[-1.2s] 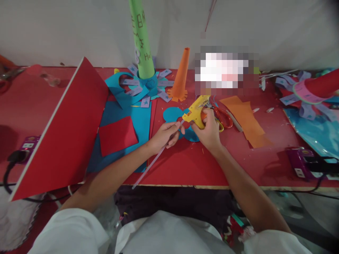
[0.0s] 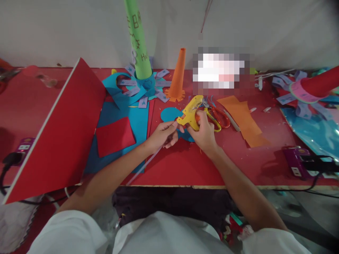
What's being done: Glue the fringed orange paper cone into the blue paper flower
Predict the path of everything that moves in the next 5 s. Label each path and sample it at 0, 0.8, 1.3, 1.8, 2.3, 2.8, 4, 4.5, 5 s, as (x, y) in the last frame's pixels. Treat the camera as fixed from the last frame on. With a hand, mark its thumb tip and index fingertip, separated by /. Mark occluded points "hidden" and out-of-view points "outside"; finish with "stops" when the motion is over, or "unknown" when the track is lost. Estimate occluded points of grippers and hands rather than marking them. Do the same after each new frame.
yellow hot glue gun: (191, 111) (190, 112) (190, 112) (191, 109) (203, 107) (202, 113) (194, 119) (193, 119) (191, 119)
long translucent glue stick: (152, 157) (154, 159) (155, 160) (189, 160) (274, 127) (275, 137) (269, 137) (268, 134) (265, 133)
left hand: (182, 121)/(182, 132) (179, 128)/(182, 118) (178, 128)/(183, 119) (181, 133)/(185, 119) (172, 127)/(174, 117) (171, 127)/(171, 116) (165, 123)/(171, 114) stops
right hand: (186, 124)/(191, 115) (186, 124)/(191, 116) (185, 125)/(189, 117) (192, 121)/(192, 109) (199, 112)/(196, 116) (199, 117)/(198, 122) (189, 121)/(193, 123) (187, 120)/(191, 123) (185, 122)/(190, 123)

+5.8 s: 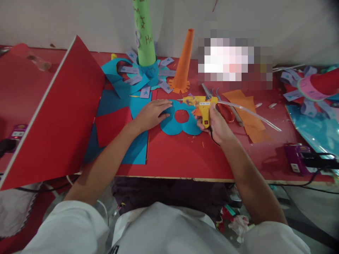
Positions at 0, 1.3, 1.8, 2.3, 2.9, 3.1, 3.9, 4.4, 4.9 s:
yellow hot glue gun: (203, 106) (204, 105) (203, 105) (202, 108) (205, 108) (203, 109) (193, 116) stops
long translucent glue stick: (251, 112) (263, 119) (263, 121) (268, 133) (262, 126) (260, 132) (228, 169) (225, 172) (224, 170)
left hand: (168, 115)/(174, 106) (168, 114)/(174, 106) (168, 114)/(174, 106) (171, 106)/(172, 102) (170, 105)/(172, 104) (169, 107)/(173, 101) (176, 124)/(193, 123) stops
right hand: (209, 102)/(195, 115) (195, 111)/(194, 115) (194, 112)/(194, 113) (191, 113)/(192, 117) (196, 111)/(197, 122) (192, 113)/(195, 121) (192, 118)/(190, 120) (190, 119)/(190, 120) (189, 120)/(190, 120)

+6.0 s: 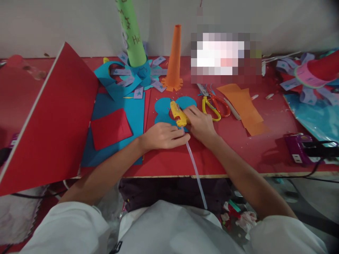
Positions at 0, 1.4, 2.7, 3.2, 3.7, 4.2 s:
long translucent glue stick: (195, 167) (172, 180) (145, 175) (146, 175) (170, 180) (167, 177)
left hand: (182, 134)/(187, 138) (181, 133)/(184, 133) (181, 131)/(181, 115) (178, 128)/(184, 119) (179, 127)/(191, 123) (184, 127)/(190, 125)

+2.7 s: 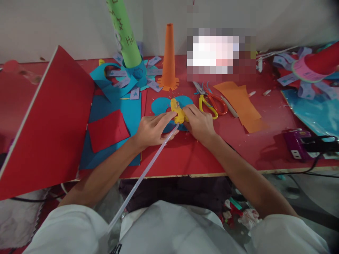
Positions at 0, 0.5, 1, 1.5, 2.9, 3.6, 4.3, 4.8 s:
yellow hot glue gun: (177, 111) (177, 111) (174, 110) (172, 109) (188, 108) stops
long translucent glue stick: (143, 176) (144, 176) (168, 180) (165, 177) (263, 116) (265, 121) stops
left hand: (177, 131)/(176, 115) (175, 128)/(180, 119) (176, 127)/(187, 123) (181, 127)/(187, 124) (161, 112)/(164, 102) stops
right hand: (182, 117)/(181, 113) (181, 117)/(180, 114) (181, 116)/(179, 116) (181, 116)/(179, 115) (182, 111)/(187, 113) stops

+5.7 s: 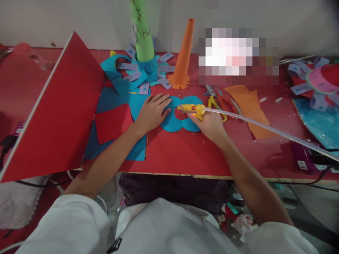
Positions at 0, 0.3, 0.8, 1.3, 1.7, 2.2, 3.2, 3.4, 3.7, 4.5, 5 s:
yellow hot glue gun: (193, 109) (192, 111) (193, 111) (201, 105) (198, 107) (199, 106) (196, 110) (193, 111) stops
long translucent glue stick: (273, 129) (272, 133) (274, 134) (277, 134) (276, 127) (278, 130) (271, 160) (263, 166) (263, 165) (257, 165) (261, 160)
left hand: (169, 109)/(173, 100) (169, 109)/(173, 100) (169, 109)/(173, 100) (168, 109)/(173, 100) (169, 109)/(174, 100) (169, 109)/(173, 100) (175, 113)/(191, 107) (176, 115)/(192, 111) (176, 115)/(192, 112) (177, 116)/(190, 112) (178, 117)/(192, 112)

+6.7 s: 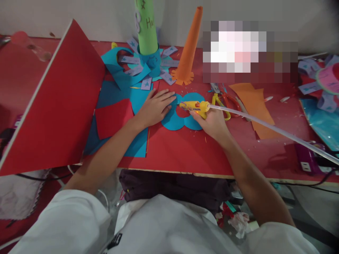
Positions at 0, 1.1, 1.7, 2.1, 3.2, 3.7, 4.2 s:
long translucent glue stick: (275, 129) (274, 128) (274, 126) (273, 121) (274, 128) (273, 123) (272, 123)

